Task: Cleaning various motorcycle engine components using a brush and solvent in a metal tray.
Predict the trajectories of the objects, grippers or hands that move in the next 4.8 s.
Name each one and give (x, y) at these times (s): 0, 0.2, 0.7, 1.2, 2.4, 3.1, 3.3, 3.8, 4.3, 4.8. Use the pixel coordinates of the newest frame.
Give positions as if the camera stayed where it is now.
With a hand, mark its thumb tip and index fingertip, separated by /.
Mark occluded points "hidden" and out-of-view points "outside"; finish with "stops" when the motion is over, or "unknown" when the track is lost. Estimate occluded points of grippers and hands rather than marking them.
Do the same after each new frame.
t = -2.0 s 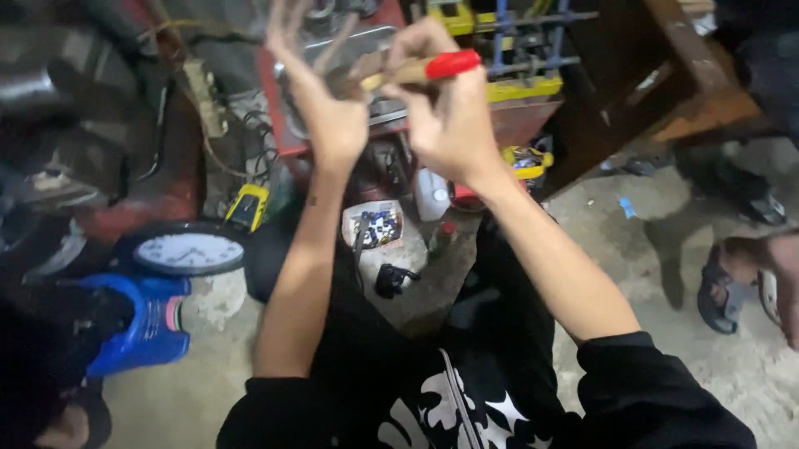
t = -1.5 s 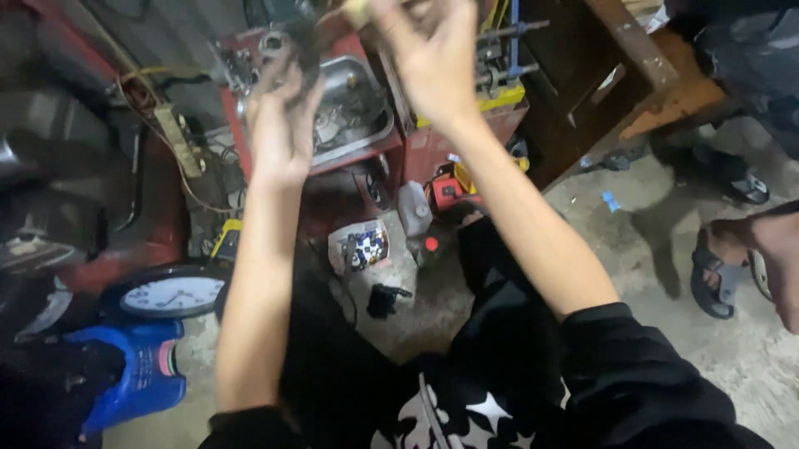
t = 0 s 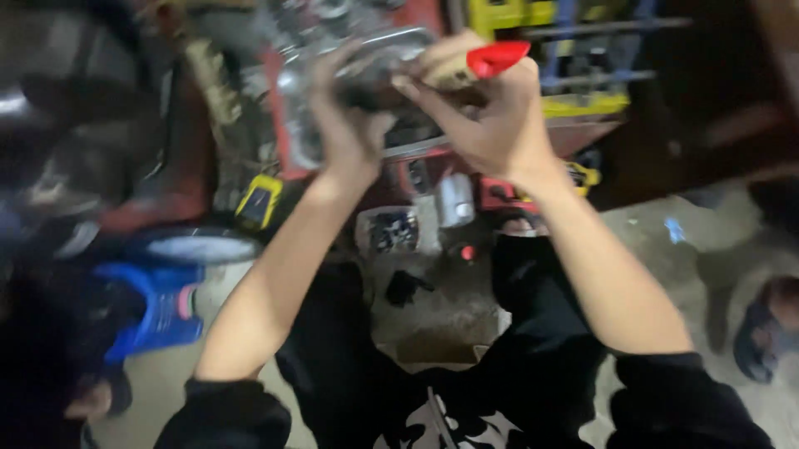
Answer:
paintbrush with red-tipped wooden handle: (443, 75) (495, 29) (452, 66) (478, 38) hidden (507, 21) (505, 20) (512, 14) (537, 4) (528, 25)
small blue roller: hidden hidden hidden hidden hidden hidden hidden hidden (402, 48) (379, 77)
left hand: (334, 66)/(356, 48) (303, 64)/(354, 54) (298, 64)/(358, 43) (309, 68)/(363, 53) (384, 117)/(407, 70) (422, 80)/(413, 88) (408, 86)/(395, 78) (397, 74)/(393, 61) (392, 48)/(405, 25) (372, 86)/(355, 41)
right hand: (411, 78)/(419, 77) (457, 37)/(474, 34) (420, 76)/(426, 72) (449, 48)/(477, 62) (468, 20)/(489, 22) (488, 24)/(491, 18) (484, 28)/(483, 17) (487, 21)/(495, 6) (518, 4)/outside (497, 36)/(562, 27)

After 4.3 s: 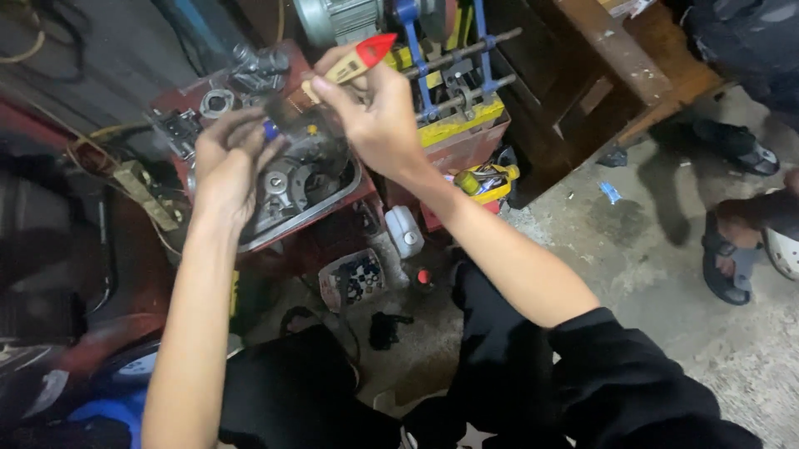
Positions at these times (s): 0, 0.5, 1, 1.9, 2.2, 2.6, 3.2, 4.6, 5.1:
paintbrush with red-tipped wooden handle: (332, 79) (329, 96) (324, 104) (328, 101) (329, 100) (323, 103) (329, 104) (312, 117) (326, 106)
small blue roller: (270, 130) (250, 162) (249, 166) (251, 164) (259, 164) (245, 163) hidden (242, 173) (239, 173)
left hand: (261, 133)/(265, 112) (246, 171)/(219, 140) (248, 173)/(218, 140) (243, 177)/(238, 158) (247, 178)/(244, 159) (245, 177)/(229, 156) (249, 172)/(179, 139) (273, 172)/(160, 146) (260, 170)/(169, 148)
right hand: (316, 84)/(315, 76) (311, 111)/(354, 91) (318, 112)/(354, 92) (317, 101)/(348, 85) (314, 103)/(349, 96) (331, 99)/(366, 73) (329, 109)/(367, 85) (297, 123)/(319, 101) (312, 116)/(334, 103)

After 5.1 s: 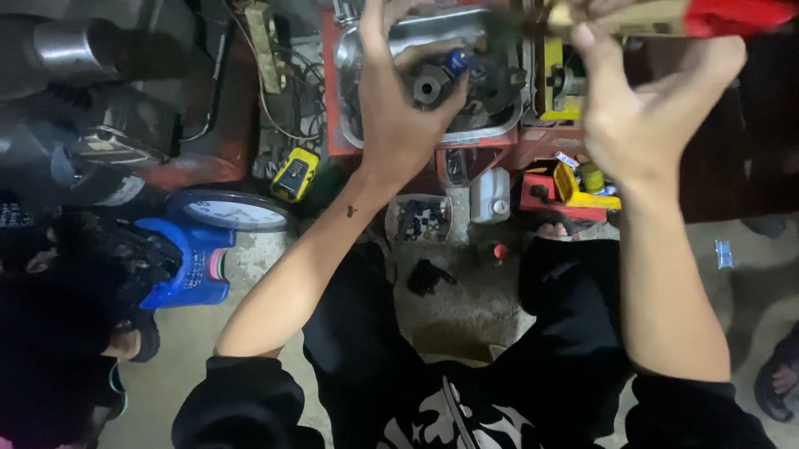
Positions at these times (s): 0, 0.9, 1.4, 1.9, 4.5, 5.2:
paintbrush with red-tipped wooden handle: (630, 17) (658, 11) hidden hidden (538, 94) (537, 107)
small blue roller: (456, 61) (455, 54) (446, 47) hidden (433, 63) hidden
left hand: (472, 68)/outside (470, 65)/outside (424, 37)/(450, 32) (455, 42)/(475, 35) unknown
right hand: (588, 24)/(660, 16) (606, 4)/(653, 16) outside outside/(666, 5) (540, 89)/(528, 94) (523, 103)/(515, 97)

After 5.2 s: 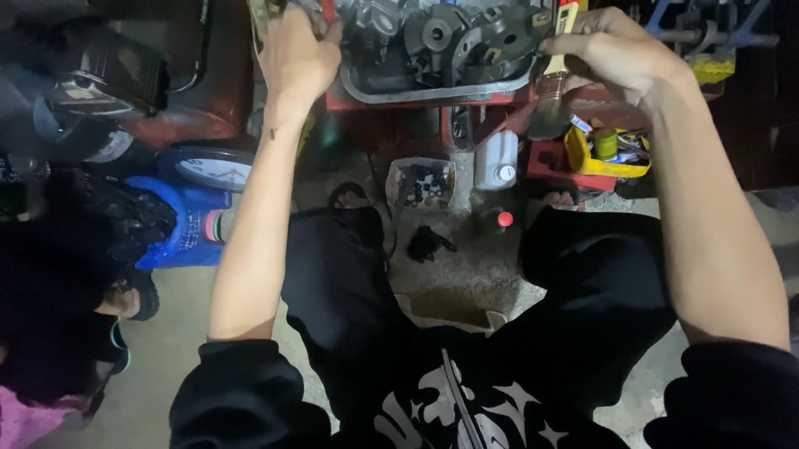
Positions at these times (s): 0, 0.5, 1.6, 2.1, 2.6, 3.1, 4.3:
paintbrush with red-tipped wooden handle: (559, 52) (566, 54) (551, 70) (563, 84) (611, 74) hidden outside
left hand: (338, 30)/(326, 29) (339, 35)/(331, 30) (340, 35)/(336, 24) (321, 60)/(313, 63) (290, 52)/(295, 51) outside/(475, 1) outside/(497, 4)
right hand: (544, 47)/(536, 41) (548, 57)/(541, 45) (531, 73)/(537, 65) (553, 84)/(553, 76) (630, 82)/(602, 49) outside outside

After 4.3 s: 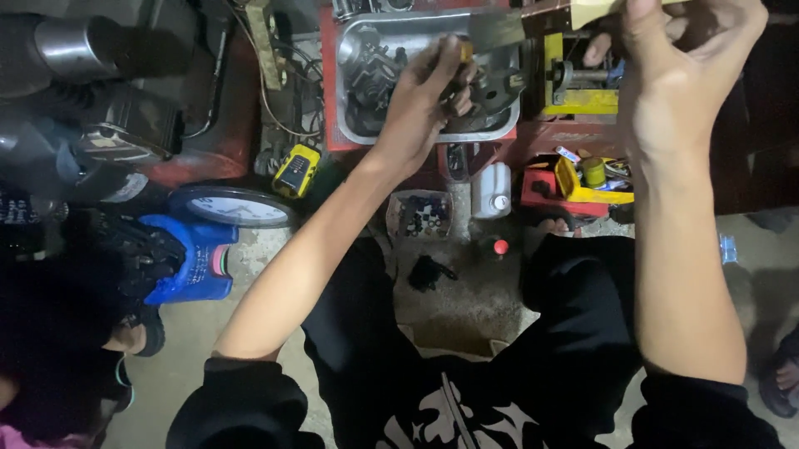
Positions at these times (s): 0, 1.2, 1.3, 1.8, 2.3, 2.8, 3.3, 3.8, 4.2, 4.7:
paintbrush with red-tipped wooden handle: (599, 9) (586, 16) (582, 21) (584, 21) (603, 20) outside (599, 13) (599, 21) (624, 2) (605, 14)
left hand: (456, 49)/(469, 66) (444, 50)/(469, 69) (446, 50)/(458, 74) (448, 53)/(476, 60) (452, 57)/(472, 67) (449, 47)/(473, 68) (444, 47)/(475, 65) (450, 54)/(477, 56) (453, 56)/(485, 56) (446, 50)/(469, 57)
right hand: (637, 0)/outside (606, 18)/(673, 13) (597, 17)/(669, 12) (598, 17)/(668, 10) (601, 19)/(648, 13) (614, 7)/(689, 6) (600, 14)/(662, 2) (598, 19)/(664, 11) (613, 14)/(686, 20) (600, 16)/(670, 10)

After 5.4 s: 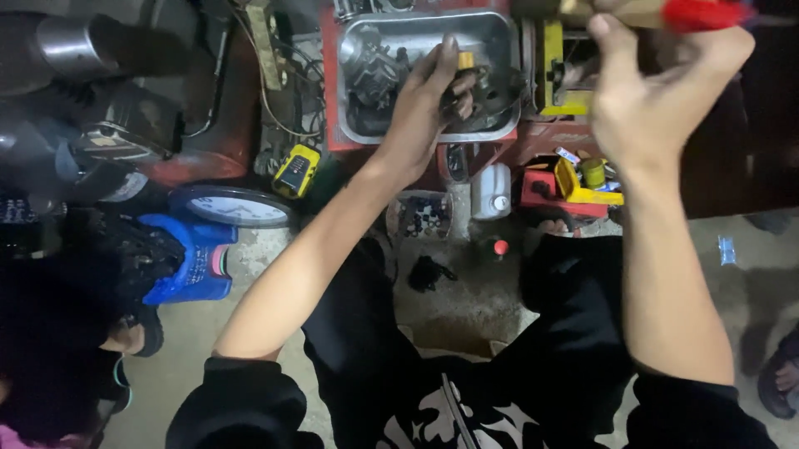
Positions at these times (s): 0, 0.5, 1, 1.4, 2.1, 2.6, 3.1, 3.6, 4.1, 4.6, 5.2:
paintbrush with red-tipped wooden handle: (618, 12) (587, 23) (537, 21) (555, 54) hidden hidden hidden (613, 29) (669, 36) (621, 40) (573, 45)
small yellow roller: (466, 60) (471, 59) (477, 59) (473, 79) (466, 120) (459, 108) (453, 96) (462, 84) (485, 94) (446, 93) (448, 96)
left hand: (451, 49)/(467, 65) (456, 58)/(471, 51) (465, 65)/(482, 42) (470, 84)/(437, 25) (474, 132)/(411, 79) (465, 132)/(397, 73) (467, 106)/(398, 41) (455, 93)/(439, 33) (479, 99)/(455, 33) (443, 100)/(422, 45) (431, 94)/(464, 98)
right hand: (603, 15)/(663, 19) (602, 22)/(653, 21) (617, 15)/outside (637, 37)/(754, 24) unknown

